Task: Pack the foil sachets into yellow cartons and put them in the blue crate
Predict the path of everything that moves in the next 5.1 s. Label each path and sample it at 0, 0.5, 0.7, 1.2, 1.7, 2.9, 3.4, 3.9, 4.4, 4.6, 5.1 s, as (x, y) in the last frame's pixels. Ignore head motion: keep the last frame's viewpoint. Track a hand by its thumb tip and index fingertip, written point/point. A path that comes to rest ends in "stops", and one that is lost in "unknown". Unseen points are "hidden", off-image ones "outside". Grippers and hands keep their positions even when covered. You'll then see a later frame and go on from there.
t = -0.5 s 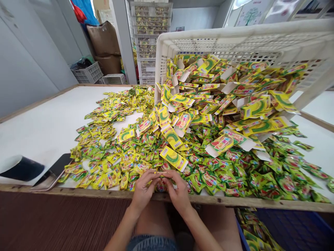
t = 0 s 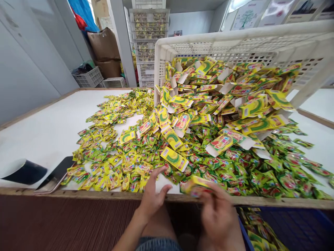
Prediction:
yellow carton: (174, 159) (180, 156) (143, 147) (117, 176) (134, 176) (145, 185) (157, 186) (167, 179) stops
small bunch of foil sachets: hidden hidden hidden hidden hidden (164, 173) (172, 173) (171, 170) (173, 171) hidden hidden
left hand: (167, 183)/(164, 168) (176, 163)/(180, 150) (143, 151)/(142, 142) (121, 171)/(123, 164) (140, 171)/(140, 166) (149, 180)/(153, 176) (163, 183)/(164, 178) (177, 188)/(173, 176) (178, 189)/(175, 176) (178, 189)/(174, 178) (177, 182)/(174, 173)

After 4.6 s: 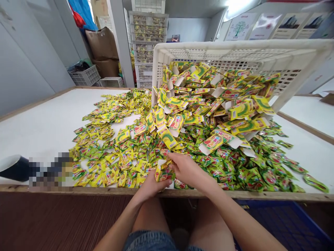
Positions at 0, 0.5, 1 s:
left hand: (172, 182)/(169, 173) (172, 177)/(169, 169) (169, 176)/(165, 165)
right hand: (173, 165)/(168, 164) (167, 164)/(167, 162) (169, 173)/(171, 164)

